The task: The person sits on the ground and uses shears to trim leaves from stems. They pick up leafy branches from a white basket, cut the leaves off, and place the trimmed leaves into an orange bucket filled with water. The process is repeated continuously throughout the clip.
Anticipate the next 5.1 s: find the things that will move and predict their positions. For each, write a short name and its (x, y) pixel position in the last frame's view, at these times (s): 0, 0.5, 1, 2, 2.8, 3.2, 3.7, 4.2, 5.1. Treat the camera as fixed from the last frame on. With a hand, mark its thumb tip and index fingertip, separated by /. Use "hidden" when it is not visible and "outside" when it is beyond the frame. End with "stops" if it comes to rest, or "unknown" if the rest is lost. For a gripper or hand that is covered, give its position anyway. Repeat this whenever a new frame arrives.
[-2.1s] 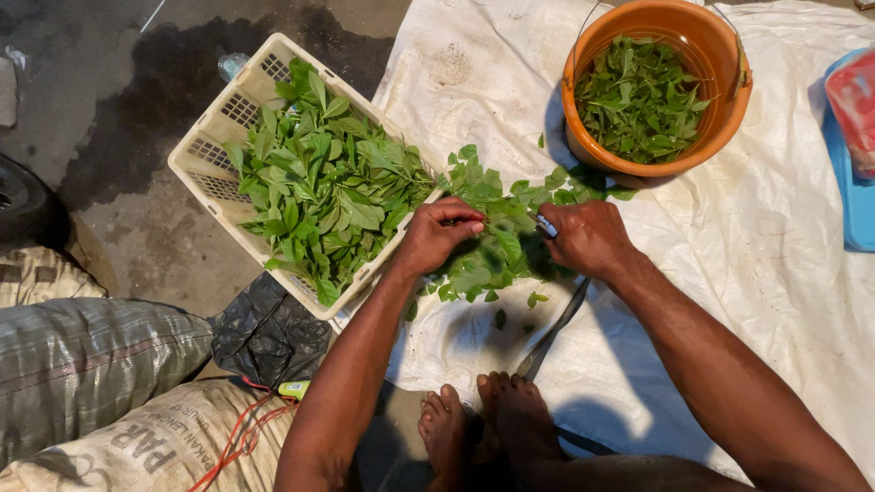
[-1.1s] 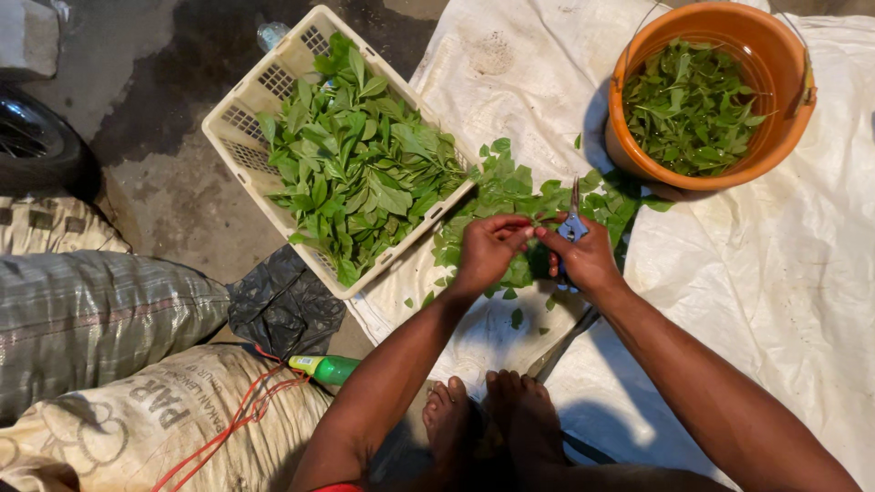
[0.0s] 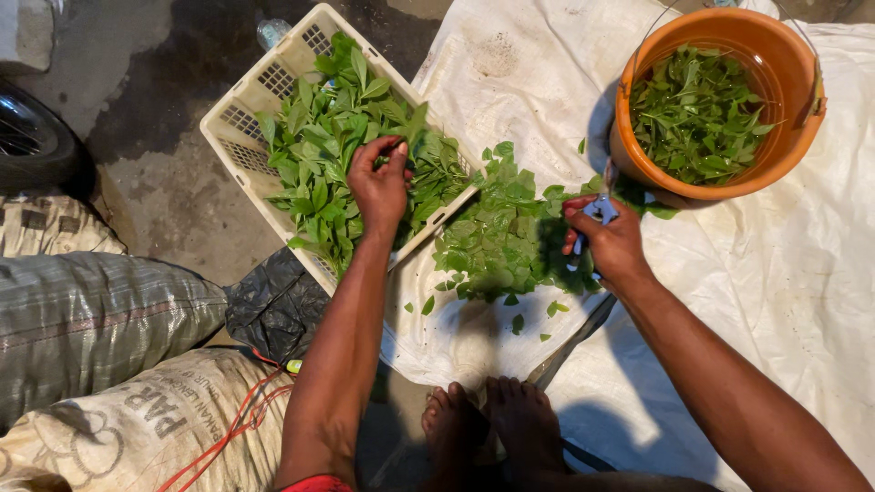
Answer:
blue-handled shears: (600, 209) (611, 193) (617, 198) (588, 249) (601, 242) (604, 239) (595, 232) (573, 252) (566, 252)
leafy green sprig: (409, 134) (541, 191) (546, 210) (559, 221) (550, 218) (554, 228) (539, 224) (538, 204) (539, 207)
left hand: (402, 148)/(398, 139) (544, 220)/(551, 201) (537, 231)/(543, 224) (530, 222)/(540, 210) (522, 234)/(534, 231) (526, 238)/(537, 230) (536, 246)/(542, 242) (532, 222)/(534, 208) (545, 224)/(541, 210)
right hand: (566, 211)/(566, 205) (572, 196)/(571, 195) (578, 216)/(584, 205) (574, 273)/(582, 266) (601, 263)/(602, 237) (605, 262)/(605, 240) (601, 254)/(599, 236) (564, 273)/(561, 261) (553, 268)/(559, 261)

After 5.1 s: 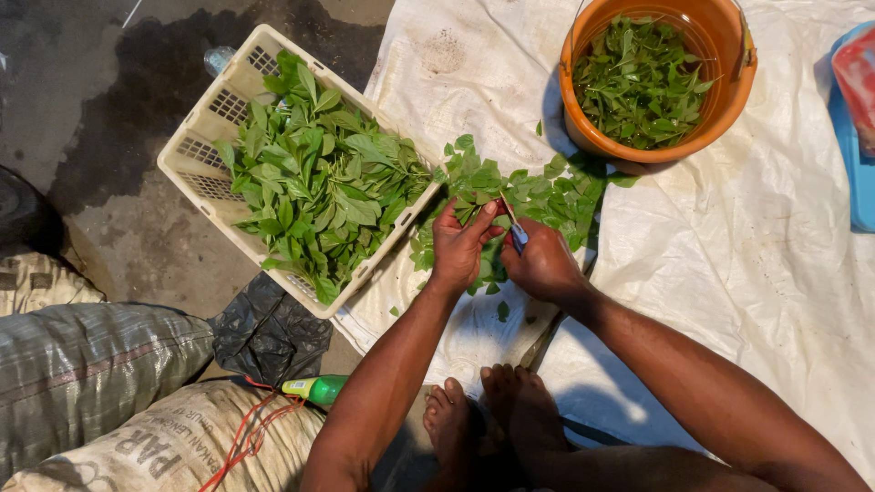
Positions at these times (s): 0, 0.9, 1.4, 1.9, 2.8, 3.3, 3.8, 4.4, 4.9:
blue-handled shears: (517, 231) (578, 164) (559, 182) (504, 202) (495, 202) (490, 201) (489, 197) (477, 202) (487, 208)
leafy green sprig: (484, 191) (518, 148) hidden hidden hidden hidden hidden hidden hidden
left hand: (491, 207)/(487, 194) (479, 237)/(472, 213) (396, 204)/(386, 195) (333, 225)/(314, 197) (229, 222)/(214, 209) (338, 209)/(289, 159) (238, 220)/(214, 180) (199, 223)/(202, 182) (237, 201)/(216, 180)
right hand: (507, 249)/(512, 241) (549, 158)/(551, 160) (528, 180)/(530, 179) (478, 211)/(478, 204) (473, 210)/(472, 206) (468, 213)/(467, 208) (469, 209)/(468, 204) (457, 214)/(457, 209) (465, 218)/(464, 213)

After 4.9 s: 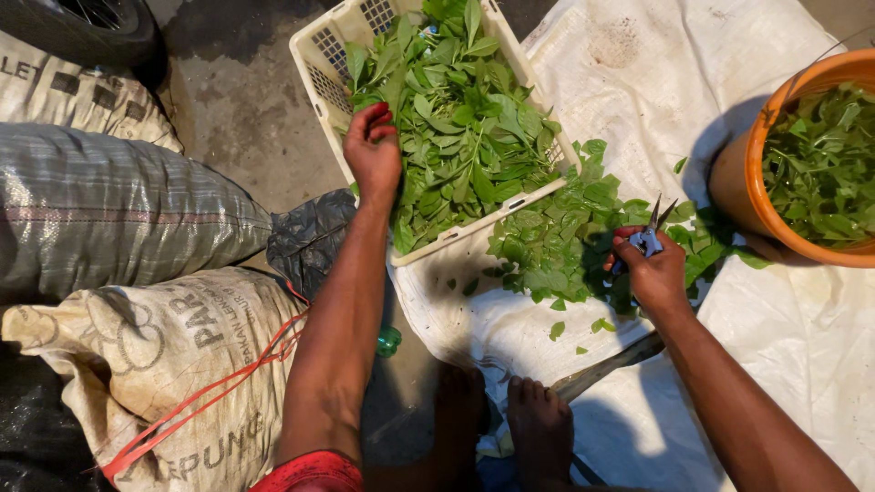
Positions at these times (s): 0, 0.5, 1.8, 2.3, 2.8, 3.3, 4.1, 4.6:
blue-handled shears: (647, 241) (651, 243) (671, 256) (652, 265) (685, 274) (686, 277) (701, 294) (682, 282)
leafy green sprig: hidden hidden (519, 143) (593, 183) (628, 248) (625, 255) (639, 274) (647, 260)
left hand: (390, 123)/(382, 92) (440, 134)/(473, 116) (482, 136)/(486, 131) (560, 202)/(571, 179) (606, 229)/(614, 226) (602, 242)/(606, 245) (599, 262)/(595, 274) (608, 251)/(608, 261)
right hand: (616, 240)/(616, 235) (620, 243)/(622, 238) (636, 258)/(638, 252) (629, 280)/(635, 256) (662, 290)/(676, 269) (672, 296)/(685, 272) (698, 314)/(709, 295) (695, 303)/(700, 282)

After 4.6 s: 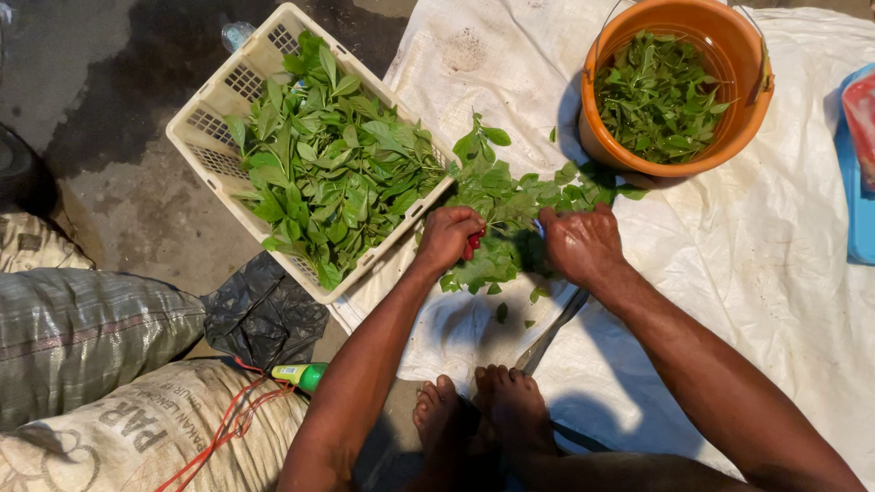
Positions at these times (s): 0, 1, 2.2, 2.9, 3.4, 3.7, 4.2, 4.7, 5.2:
blue-handled shears: (539, 227) (636, 152) (567, 178) (559, 204) (574, 198) (575, 200) (588, 192) (667, 117) (618, 145)
leafy green sprig: hidden hidden (386, 88) (529, 158) (530, 178) (534, 182) (535, 190) hidden hidden
left hand: (478, 222)/(482, 231) (396, 156)/(395, 148) (353, 111)/(352, 101) (485, 166)/(485, 153) (484, 178)/(489, 167) (490, 183)/(494, 174) (490, 194)/(498, 185) (407, 172)/(409, 160) (357, 184)/(348, 183)
right hand: (554, 241)/(552, 222) (599, 150)/(616, 134) (540, 188)/(542, 180) (536, 225)/(544, 210) (557, 218)/(567, 204) (567, 214)/(567, 186) (560, 206)/(562, 191) (630, 114)/(638, 105) (584, 143)/(590, 142)

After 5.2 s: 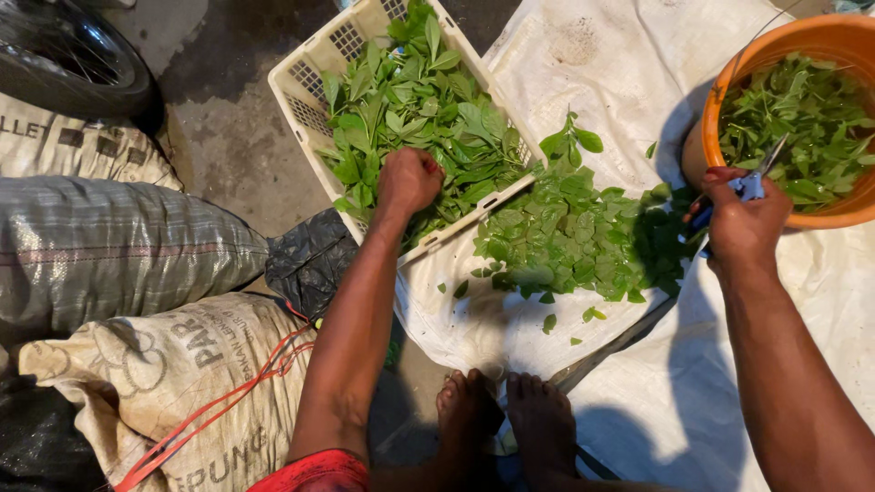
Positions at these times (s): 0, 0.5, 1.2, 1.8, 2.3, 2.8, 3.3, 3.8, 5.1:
blue-handled shears: (749, 186) (622, 238) (635, 234) (651, 235) (687, 255) outside outside (842, 167) (576, 179)
leafy green sprig: hidden (575, 155) (589, 188) (594, 200) (633, 241) (808, 278) (867, 217) hidden hidden
left hand: (445, 169)/(436, 166) (509, 150)/(512, 150) (545, 179)/(543, 184) (559, 193)/(559, 196) (613, 224)/(610, 227) (721, 214)/(709, 214) (604, 359)/(598, 352) (487, 369)/(479, 368) (413, 176)/(420, 108)
right hand: (707, 175)/(714, 176) (591, 250)/(599, 236) (615, 252)/(637, 234) (617, 241)/(642, 208) (655, 258)/(657, 256) (830, 303)/(833, 299) outside (793, 164)/(817, 142) (555, 191)/(562, 175)

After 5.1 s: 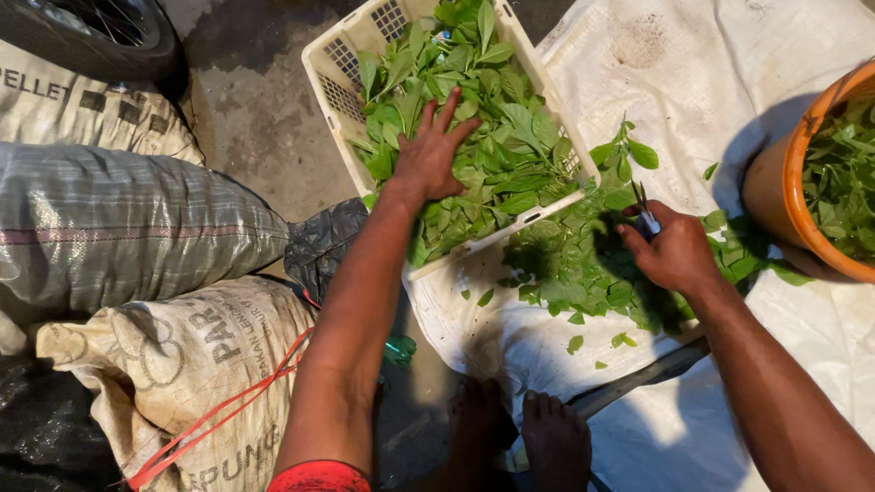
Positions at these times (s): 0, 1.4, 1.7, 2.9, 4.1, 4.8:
blue-handled shears: (648, 221) (644, 217) (647, 214) (650, 215) (652, 224) (657, 240)
handful of leafy branches: hidden (430, 111) (399, 96) (426, 94) (417, 112) (473, 141)
left hand: (463, 198)/(479, 123) (421, 110)/(418, 94) (387, 99)/(381, 86) (405, 114)/(414, 82) (401, 113)/(399, 60) (456, 154)/(464, 135)
right hand: (621, 231)/(631, 214) (620, 227)/(629, 211) (624, 225)/(633, 208) (630, 225)/(634, 209) (632, 236)/(636, 217) (637, 253)/(643, 235)

